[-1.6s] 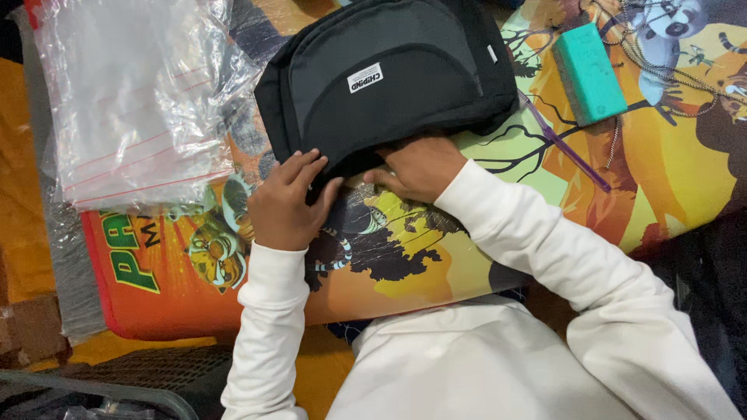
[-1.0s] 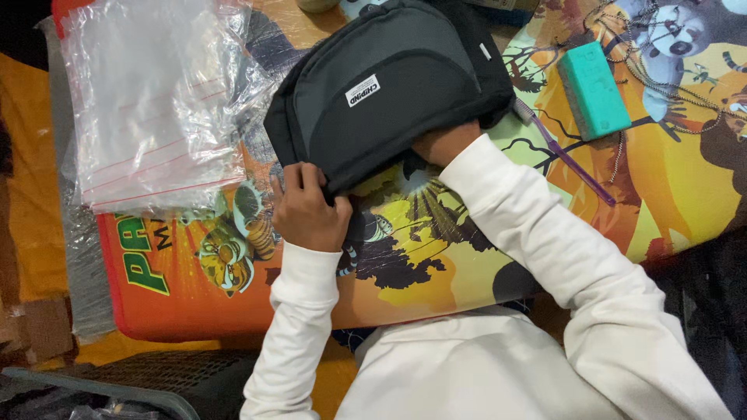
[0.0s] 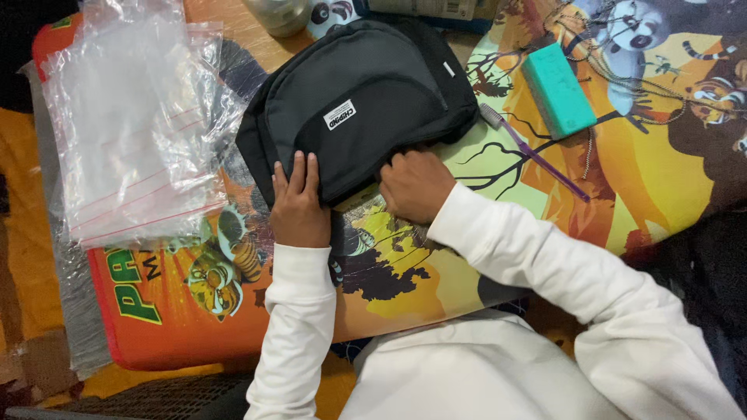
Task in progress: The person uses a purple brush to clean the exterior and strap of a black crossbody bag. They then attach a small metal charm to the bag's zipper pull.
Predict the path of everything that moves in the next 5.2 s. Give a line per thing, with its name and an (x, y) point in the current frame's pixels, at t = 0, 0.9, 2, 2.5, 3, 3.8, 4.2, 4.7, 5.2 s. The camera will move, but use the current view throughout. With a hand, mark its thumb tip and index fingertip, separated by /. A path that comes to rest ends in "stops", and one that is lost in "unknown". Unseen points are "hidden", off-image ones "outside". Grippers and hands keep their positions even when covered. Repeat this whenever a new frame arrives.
skull-and-crossbones charm tag: hidden hidden outside outside outside (432, 140) (454, 141) stops
small metal ball chain: hidden hidden hidden hidden hidden hidden (583, 42) (585, 34) outside
left hand: (313, 200)/(312, 155) (374, 100)/(375, 56) outside outside outside (411, 144)/(393, 138) (502, 64)/(483, 43) (563, 31)/(563, 24) outside
right hand: (381, 185)/(397, 181) (375, 137)/(370, 89) outside outside outside (469, 148)/(465, 140) (561, 58)/(573, 31) (591, 28)/(605, 29) outside

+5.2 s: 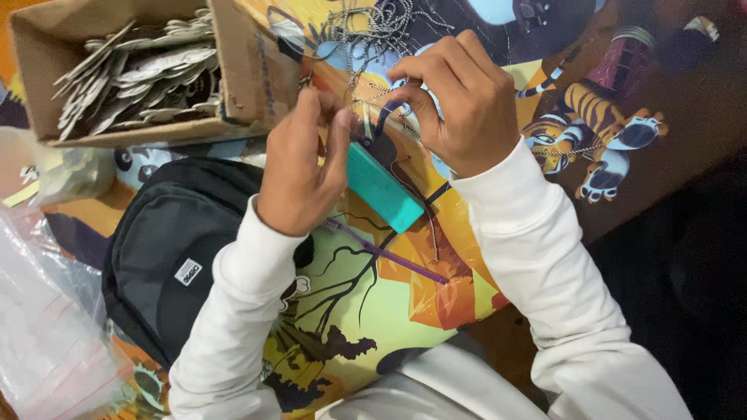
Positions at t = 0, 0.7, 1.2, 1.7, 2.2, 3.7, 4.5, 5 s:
skull-and-crossbones charm tag: (296, 287) (244, 277) (213, 311) (203, 281) (201, 267) (196, 267) (200, 265) (205, 271)
small metal ball chain: (376, 105) (243, 307) (193, 320) (171, 324) (176, 301) (171, 313) stops
left hand: (345, 115)/(340, 121) (217, 294)/(205, 287) (164, 340)/(133, 324) (183, 296)/(173, 287) (176, 305)/(163, 295) (175, 319)/(164, 296) (172, 314)/(165, 295) (165, 310)/(173, 290)
right hand: (390, 77)/(397, 76) (244, 306)/(239, 281) (196, 314)/(187, 322) (166, 323)/(172, 318) (179, 302)/(184, 297) (169, 314)/(178, 305) (175, 306)/(183, 300) (173, 309)/(183, 304)

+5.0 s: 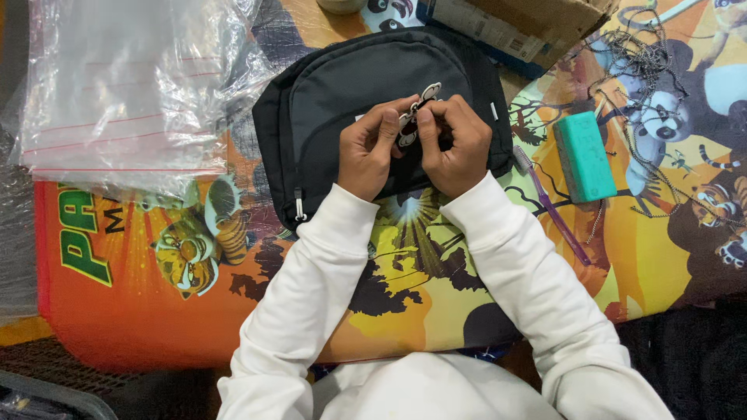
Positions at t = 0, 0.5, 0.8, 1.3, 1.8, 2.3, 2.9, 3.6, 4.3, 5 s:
skull-and-crossbones charm tag: (417, 112) (416, 115) (418, 112) (423, 106) (421, 101) (416, 101) (417, 99) (401, 123) (379, 120) (374, 115)
small metal ball chain: (414, 110) (414, 109) (415, 109) (417, 110) (415, 116) (412, 118) (409, 119) (403, 125) (385, 123) (395, 111)
left hand: (392, 109)/(413, 98) (394, 110)/(413, 100) (400, 112)/(414, 99) (411, 119)/(413, 99) (411, 121)/(414, 102) (409, 121)/(412, 99) (398, 116)/(408, 103) (388, 112)/(394, 118) (325, 97)/(330, 96) (356, 105)/(363, 101)
right hand: (424, 106)/(417, 114) (424, 109)/(418, 115) (425, 106)/(419, 111) (422, 107)/(420, 112) (425, 108)/(421, 112) (418, 108)/(419, 110) (409, 115)/(419, 113) (402, 128)/(414, 110) (409, 124)/(406, 118) (415, 153)/(412, 86)

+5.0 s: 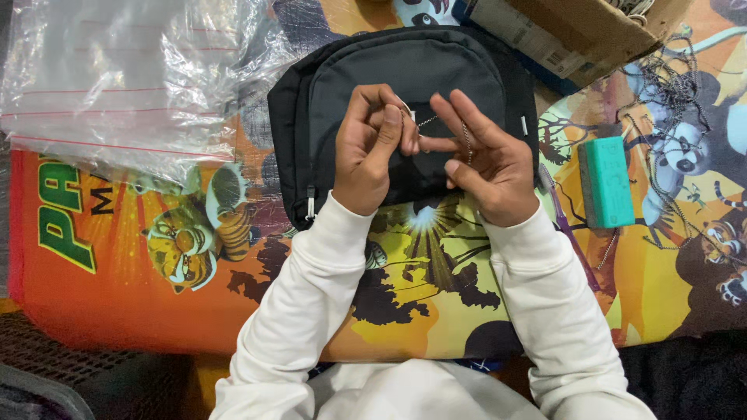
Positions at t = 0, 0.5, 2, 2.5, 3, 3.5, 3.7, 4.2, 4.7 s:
skull-and-crossbones charm tag: (409, 121) (407, 133) (418, 166) (417, 161) (419, 160) (430, 161) (426, 160) (425, 158) (414, 156)
small metal ball chain: (432, 120) (430, 134) (446, 139) (447, 137) (439, 142) (446, 140) stops
left hand: (393, 110)/(400, 105) (403, 118)/(401, 87) (438, 134)/(445, 133) (442, 136)/(444, 124) (445, 137)/(439, 109) (443, 133)/(454, 132) (448, 145)/(451, 137) (439, 136)/(444, 132) (444, 139)/(448, 137)
right hand: (445, 165)/(454, 95) (462, 138)/(445, 129) (430, 143)/(429, 145) (432, 145)/(436, 160) (442, 139)/(448, 123) (458, 129)/(450, 126) (465, 125)/(454, 125) (453, 129)/(448, 120) (455, 132)/(454, 124)

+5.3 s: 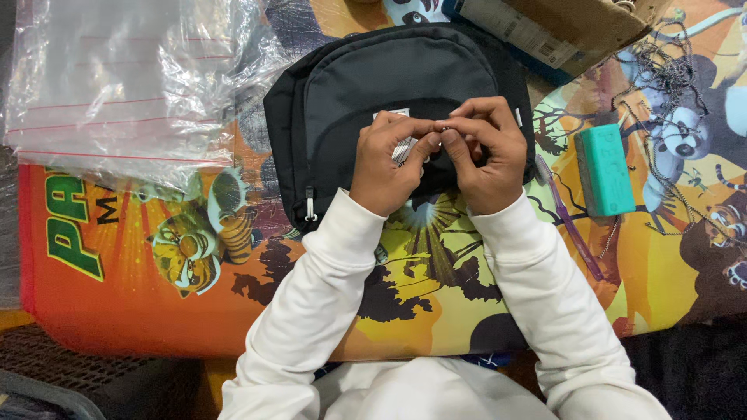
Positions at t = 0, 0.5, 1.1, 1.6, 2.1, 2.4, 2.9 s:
skull-and-crossbones charm tag: (409, 149) (461, 168) (370, 250) (362, 253) (363, 252) (364, 253) (358, 255)
small metal ball chain: (441, 132) (475, 150) (318, 207) (301, 216) stops
left hand: (436, 132)/(442, 131) (335, 193)/(328, 185) (308, 216)/(305, 211) (294, 214)/(292, 213) (291, 210)/(292, 212) (292, 212)/(294, 213) (291, 209)/(294, 201)
right hand: (446, 127)/(440, 119) (491, 131)/(484, 136) (319, 196)/(325, 199) (308, 218)/(299, 198) (312, 210)/(312, 206) (305, 200)/(309, 199) (303, 202)/(303, 202)

